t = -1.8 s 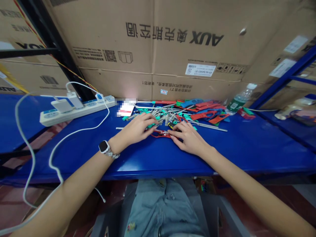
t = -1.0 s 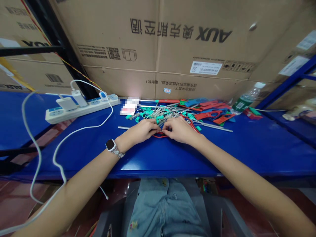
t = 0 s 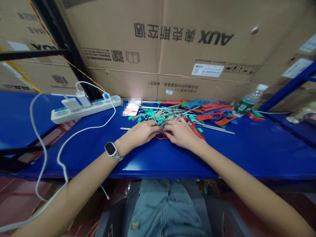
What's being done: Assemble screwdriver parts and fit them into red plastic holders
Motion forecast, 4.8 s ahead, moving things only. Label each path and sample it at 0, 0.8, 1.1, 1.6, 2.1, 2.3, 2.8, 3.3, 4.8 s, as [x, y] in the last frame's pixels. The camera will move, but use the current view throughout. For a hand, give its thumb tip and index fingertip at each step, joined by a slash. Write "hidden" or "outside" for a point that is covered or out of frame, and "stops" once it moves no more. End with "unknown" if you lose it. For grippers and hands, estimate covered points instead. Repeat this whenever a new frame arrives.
red plastic holder: [163, 136] [164, 135] [163, 136] [165, 134] [164, 134] [165, 134] [166, 134] [169, 135] [169, 135]
left hand: [158, 131]/[161, 132] [154, 137]/[158, 136] [154, 137]/[157, 136] [159, 129]/[160, 132] [159, 128]/[159, 134] [160, 128]/[160, 134] [163, 135]/[162, 134] [159, 117]/[157, 123] [164, 124]/[164, 124]
right hand: [165, 132]/[164, 134] [165, 131]/[166, 134] [166, 131]/[166, 135] [167, 131]/[166, 134] [167, 131]/[166, 134] [167, 130]/[165, 133] [166, 130]/[167, 132] [166, 119]/[165, 117] [165, 121]/[167, 122]

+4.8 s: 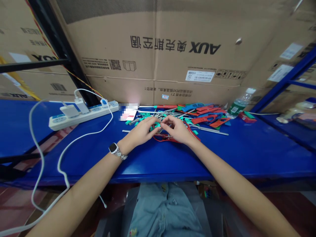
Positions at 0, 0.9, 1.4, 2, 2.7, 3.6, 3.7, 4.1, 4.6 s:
small green plastic part: [160, 122] [162, 132] [166, 128] [162, 135] [162, 133] [160, 139] stops
left hand: [161, 128]/[161, 128] [164, 134]/[164, 130] [159, 136]/[160, 136] [158, 135]/[161, 138] [157, 136]/[158, 138] [158, 137]/[159, 139] [158, 137]/[159, 138] [159, 139]/[159, 140] [157, 137]/[156, 140]
right hand: [161, 125]/[163, 126] [164, 136]/[162, 136] [169, 130]/[168, 132] [167, 137]/[164, 138] [167, 136]/[164, 137] [166, 138]/[164, 138] stops

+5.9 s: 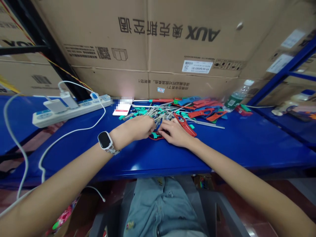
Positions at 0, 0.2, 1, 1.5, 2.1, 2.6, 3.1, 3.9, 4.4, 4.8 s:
small green plastic part: [155, 135] [156, 134] [158, 135] [160, 134] [160, 133] [160, 133] [161, 133] [162, 133] [160, 132] [159, 132]
left hand: [147, 130]/[148, 135] [148, 132]/[149, 136] [151, 136]/[153, 132] [152, 132]/[153, 135] [153, 131]/[152, 132] [148, 132]/[150, 134] [151, 130]/[152, 133] [153, 130]/[153, 128] [157, 137]/[157, 139] [156, 137]/[156, 140]

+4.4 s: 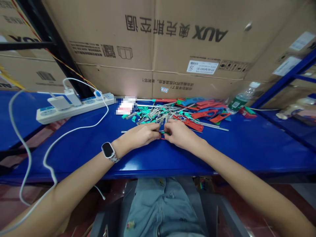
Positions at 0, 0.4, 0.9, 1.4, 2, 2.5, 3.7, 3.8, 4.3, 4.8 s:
right hand: [166, 134]/[166, 136] [166, 133]/[164, 134] [166, 132]/[162, 132] [167, 132]/[164, 131] [167, 133]/[162, 133] [164, 133]/[162, 132] [165, 133]/[160, 133] [164, 134]/[159, 132] [163, 132]/[164, 132] [165, 135]/[161, 125]

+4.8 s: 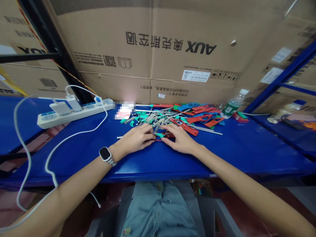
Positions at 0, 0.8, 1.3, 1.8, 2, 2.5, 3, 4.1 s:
left hand: [154, 140]/[155, 140] [156, 139]/[157, 132] [154, 136]/[152, 134] [156, 135]/[156, 135] [156, 134]/[156, 135] [153, 132]/[157, 132] [153, 135]/[155, 134] [159, 140]/[155, 134]
right hand: [161, 138]/[157, 129] [161, 140]/[157, 132] [160, 138]/[156, 129] [159, 137]/[159, 136] [158, 137]/[158, 136] [158, 136]/[156, 128] [167, 141]/[167, 141] [163, 131]/[163, 130]

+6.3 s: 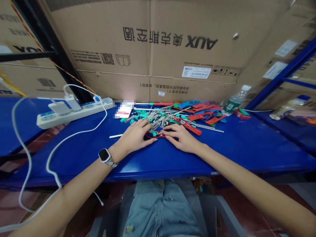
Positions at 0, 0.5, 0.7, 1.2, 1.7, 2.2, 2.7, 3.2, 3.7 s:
small green plastic part: [154, 134] [157, 136] [159, 138] stops
left hand: [157, 139]/[153, 129] [150, 135]/[152, 137] [151, 136]/[152, 138] [148, 137]/[147, 140] [156, 136]/[157, 138] [154, 134]/[154, 139] [154, 136]/[156, 136] [158, 136]/[157, 139] [154, 137]/[156, 140]
right hand: [166, 137]/[159, 134] [167, 138]/[163, 136] [161, 135]/[166, 137] [158, 134]/[159, 135] stops

